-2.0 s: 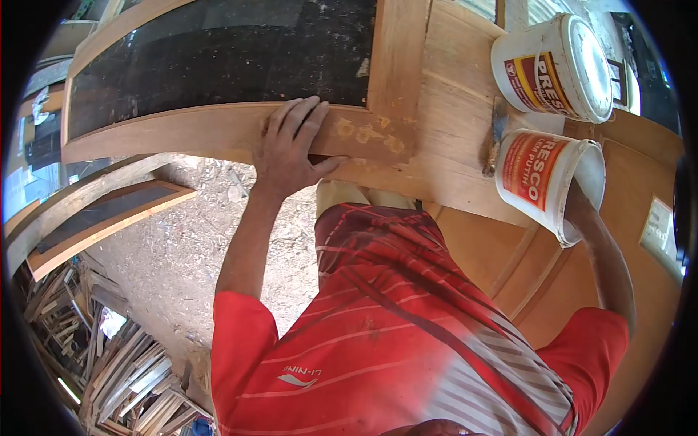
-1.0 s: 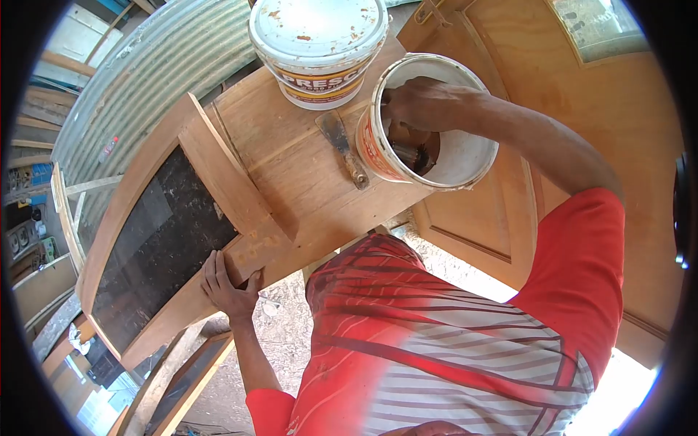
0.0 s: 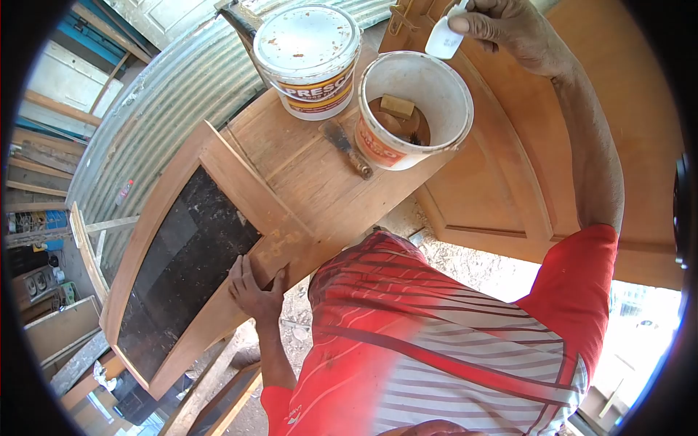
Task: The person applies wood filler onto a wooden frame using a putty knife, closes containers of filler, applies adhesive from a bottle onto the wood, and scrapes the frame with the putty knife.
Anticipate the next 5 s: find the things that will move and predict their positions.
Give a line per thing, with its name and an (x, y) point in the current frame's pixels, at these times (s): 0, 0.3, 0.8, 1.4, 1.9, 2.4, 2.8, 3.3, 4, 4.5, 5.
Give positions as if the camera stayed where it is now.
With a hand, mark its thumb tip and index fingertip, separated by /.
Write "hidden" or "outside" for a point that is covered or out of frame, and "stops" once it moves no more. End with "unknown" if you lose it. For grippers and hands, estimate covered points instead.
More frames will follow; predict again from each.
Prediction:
small white glue bottle with nozzle: (445, 37) (443, 7) (215, 280) (212, 272) (231, 273) stops
left hand: (280, 270)/(245, 257) (274, 278)/(244, 262) (229, 288)/(207, 261) (217, 281)/(210, 269) (235, 280)/(227, 272) stops
right hand: (452, 23)/(457, 29) outside/(496, 6) (208, 287)/(208, 272) (299, 258)/(293, 232) (285, 265)/(288, 231) (285, 265)/(287, 230) (279, 286)/(275, 251) (267, 287)/(262, 253) (273, 282)/(276, 246) (270, 284)/(271, 250) (268, 283)/(267, 250)

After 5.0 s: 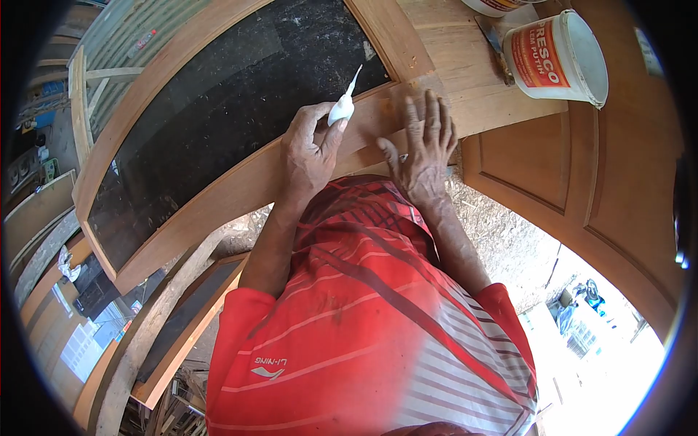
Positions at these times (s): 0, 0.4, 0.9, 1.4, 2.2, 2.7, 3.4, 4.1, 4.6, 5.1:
small white glue bottle with nozzle: (341, 110) (342, 110) (341, 111) (342, 110) (342, 108) (341, 109) (342, 111) (407, 183) (451, 169) (469, 168)
left hand: (342, 120)/(335, 105) (342, 121)/(336, 107) (342, 121)/(336, 106) (342, 121)/(336, 107) (342, 120)/(335, 106) (342, 120)/(334, 106) (342, 122)/(336, 107) (394, 190)/(392, 170) (373, 128)/(370, 105) (342, 129)/(329, 108)
right hand: (375, 142)/(402, 98) (411, 127)/(446, 95) (408, 126)/(441, 91) (405, 130)/(439, 93) (367, 148)/(392, 102) (367, 148)/(388, 101) (403, 130)/(436, 93) (393, 190)/(395, 166) (441, 179)/(449, 163) (466, 174)/(466, 155)

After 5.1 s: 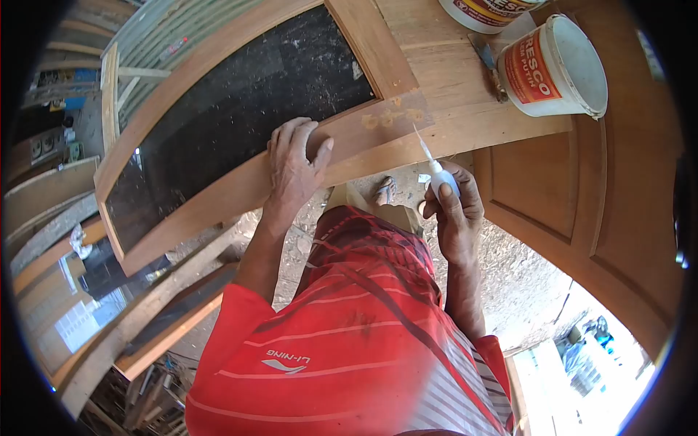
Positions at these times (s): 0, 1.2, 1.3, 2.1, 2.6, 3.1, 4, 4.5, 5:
small white glue bottle with nozzle: (442, 181) (410, 164) (409, 162) (410, 159) (427, 159) (425, 159) (454, 158) stops
left hand: (327, 142)/(314, 122) (342, 163)/(339, 120) stops
right hand: (437, 186)/(441, 169) (397, 152)/(406, 157) (396, 149)/(405, 154) (397, 146)/(405, 150) (414, 148)/(419, 151) (414, 147)/(418, 148) (446, 144)/(448, 149) stops

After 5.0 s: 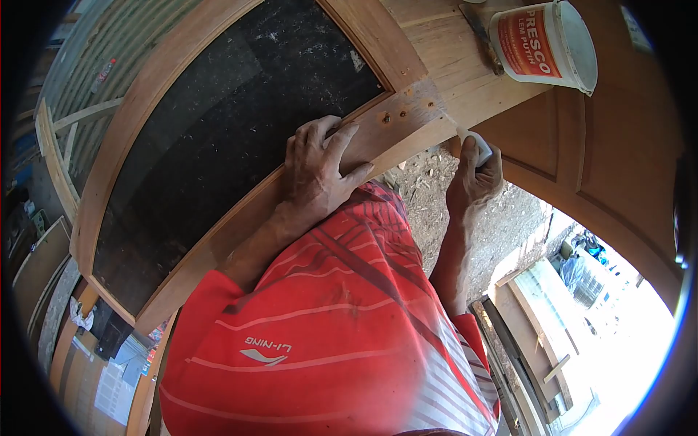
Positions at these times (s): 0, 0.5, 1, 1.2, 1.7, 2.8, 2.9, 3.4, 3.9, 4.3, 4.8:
small white glue bottle with nozzle: (478, 148) (482, 149) (522, 136) (577, 110) (585, 39) hidden hidden hidden hidden hidden hidden
putty knife with wooden handle: (483, 39) (483, 39) (483, 39) (483, 39) (483, 39) (483, 39) (483, 39) (483, 39) (483, 32) (481, 35) (446, 38)
left hand: (361, 167)/(356, 125) (361, 167)/(355, 125) (363, 165)/(352, 122) (364, 156)/(348, 116) (339, 136)/(315, 116) (328, 127)/(306, 120) (329, 127)/(307, 120) (337, 139)/(320, 123) (198, 74)/(184, 62) (322, 94)/(288, 75) (365, 107)/(355, 114)
right hand: (470, 137)/(467, 139) (477, 138)/(472, 140) (524, 142)/(525, 125) (576, 119)/(577, 105) (584, 45)/(584, 38) (526, 19)/(520, 4) (526, 17)/(520, 4) (592, 33)/(588, 27) (476, 57)/(486, 37) (488, 66)/(485, 37) (467, 59)/(458, 41)

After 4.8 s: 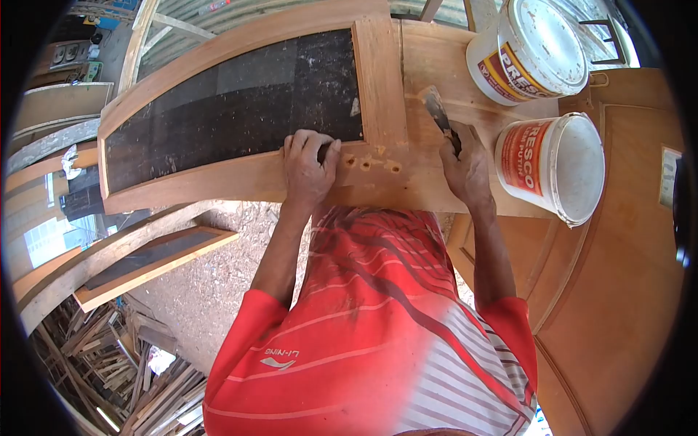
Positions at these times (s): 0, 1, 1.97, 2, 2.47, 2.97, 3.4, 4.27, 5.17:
putty knife with wooden handle: (442, 120) (443, 215) (452, 203) (452, 203) (427, 218) (451, 216) (449, 226) (439, 224) (513, 41)
round white bucket lid: (549, 40) (549, 40) (549, 40) (549, 40) (549, 40) (549, 40) (556, 57) (531, 30) (445, 133)
left hand: (337, 142)/(329, 144) (316, 111)/(313, 93) (287, 141)/(263, 123) (287, 143)/(266, 127) (290, 138)/(266, 102) (369, 100)/(355, 53) (550, 24)/outside outside (394, 124)/(378, 99)
right hand: (449, 143)/(448, 124) (444, 226)/(443, 231) (459, 217)/(451, 228) (460, 218)/(448, 229) (428, 238)/(418, 234) (455, 237)/(447, 240) (464, 246)/(454, 244) (450, 254)/(440, 246) (537, 45)/(535, 47)

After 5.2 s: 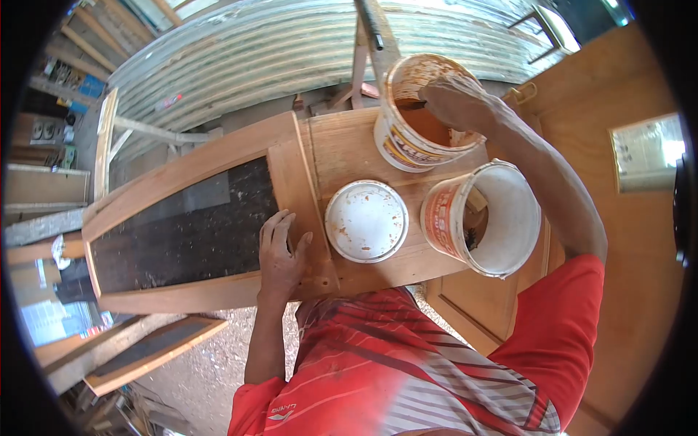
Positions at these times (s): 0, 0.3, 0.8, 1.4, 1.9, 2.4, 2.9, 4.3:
putty knife with wooden handle: (414, 105) (422, 111) (437, 94) (434, 109) (440, 104) (446, 101) (451, 97) (274, 165)
left hand: (309, 234)/(292, 215) (275, 258)/(256, 245) (289, 241)/(269, 223) (302, 226)/(291, 187) (202, 246)/(188, 232) (200, 266)/(188, 261) (200, 266)/(189, 259) (211, 278)/(199, 264)
right hand: (436, 102)/(436, 104) (425, 116)/(429, 115) (452, 94)/(462, 107) (455, 127)/(453, 133) (435, 119)/(443, 120) (430, 129)/(442, 130) (468, 95)/(474, 112) (275, 172)/(279, 158)

